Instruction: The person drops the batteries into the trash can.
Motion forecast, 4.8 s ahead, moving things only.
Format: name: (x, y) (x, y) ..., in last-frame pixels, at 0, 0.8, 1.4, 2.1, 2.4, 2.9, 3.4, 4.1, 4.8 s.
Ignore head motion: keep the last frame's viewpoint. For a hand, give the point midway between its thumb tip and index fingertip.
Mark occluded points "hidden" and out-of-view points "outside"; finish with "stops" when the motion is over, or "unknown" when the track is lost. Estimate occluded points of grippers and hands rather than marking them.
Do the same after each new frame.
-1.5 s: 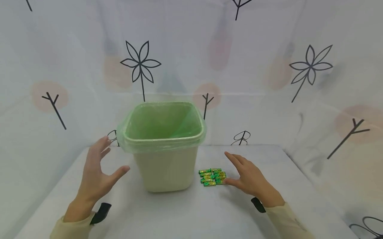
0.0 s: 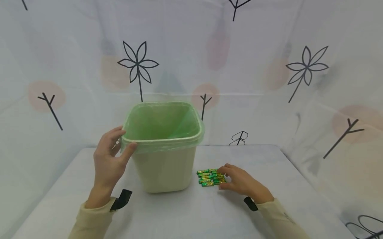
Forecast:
green and yellow battery: (220, 183) (220, 184) (218, 185) (220, 162) (217, 139) (189, 120) (171, 120) (166, 122) hidden
right hand: (224, 182) (224, 188) (223, 188) (225, 165) (222, 142) (195, 122) (176, 121) (171, 123) (173, 119)

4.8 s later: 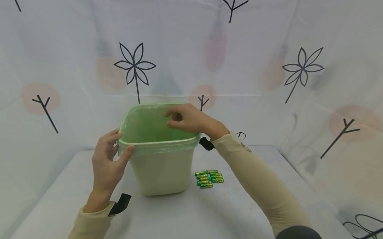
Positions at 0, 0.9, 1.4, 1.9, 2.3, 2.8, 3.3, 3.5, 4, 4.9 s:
green and yellow battery: (218, 181) (218, 181) (218, 181) (218, 181) (218, 181) (219, 182) (217, 183) (216, 184) (215, 185) (219, 173)
right hand: (171, 121) (209, 133) (216, 162) (220, 176) (220, 180) (220, 183) (220, 185) (220, 186) (220, 186) (223, 173)

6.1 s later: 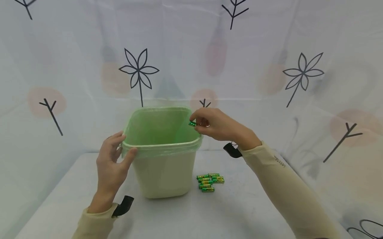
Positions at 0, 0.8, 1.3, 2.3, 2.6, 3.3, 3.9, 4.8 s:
green and yellow battery: (193, 124) (172, 126) (167, 128) hidden hidden hidden hidden hidden
right hand: (199, 126) (176, 127) (172, 129) (184, 123) (202, 125) (212, 147) (215, 165) (217, 180)

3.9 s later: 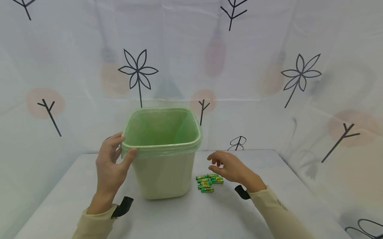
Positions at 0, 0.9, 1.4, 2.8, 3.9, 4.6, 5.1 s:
green and yellow battery: (217, 182) (217, 182) (216, 180) (217, 184) (215, 179) (212, 132) (186, 118)
right hand: (214, 166) (216, 180) (217, 184) (221, 188) (222, 182) (216, 135) (192, 122)

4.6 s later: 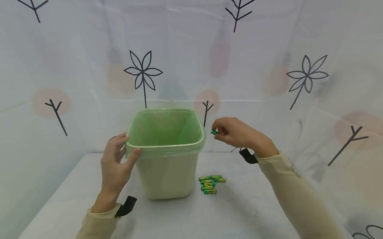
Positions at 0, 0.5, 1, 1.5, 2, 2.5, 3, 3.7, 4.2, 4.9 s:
green and yellow battery: (215, 133) (191, 120) (174, 128) (172, 132) hidden hidden hidden hidden hidden hidden
right hand: (219, 136) (195, 123) (178, 130) (176, 135) (176, 132) (208, 125) (222, 157) (221, 179) stops

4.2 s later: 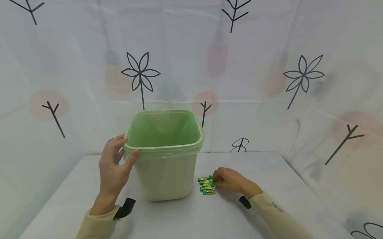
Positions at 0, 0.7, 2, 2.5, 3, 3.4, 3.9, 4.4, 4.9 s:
green and yellow battery: (218, 180) (218, 179) (216, 174) (212, 140) (194, 119) (177, 123) (169, 129) (169, 131) hidden
right hand: (220, 184) (221, 182) (220, 177) (217, 143) (200, 122) (181, 125) (174, 131) stops

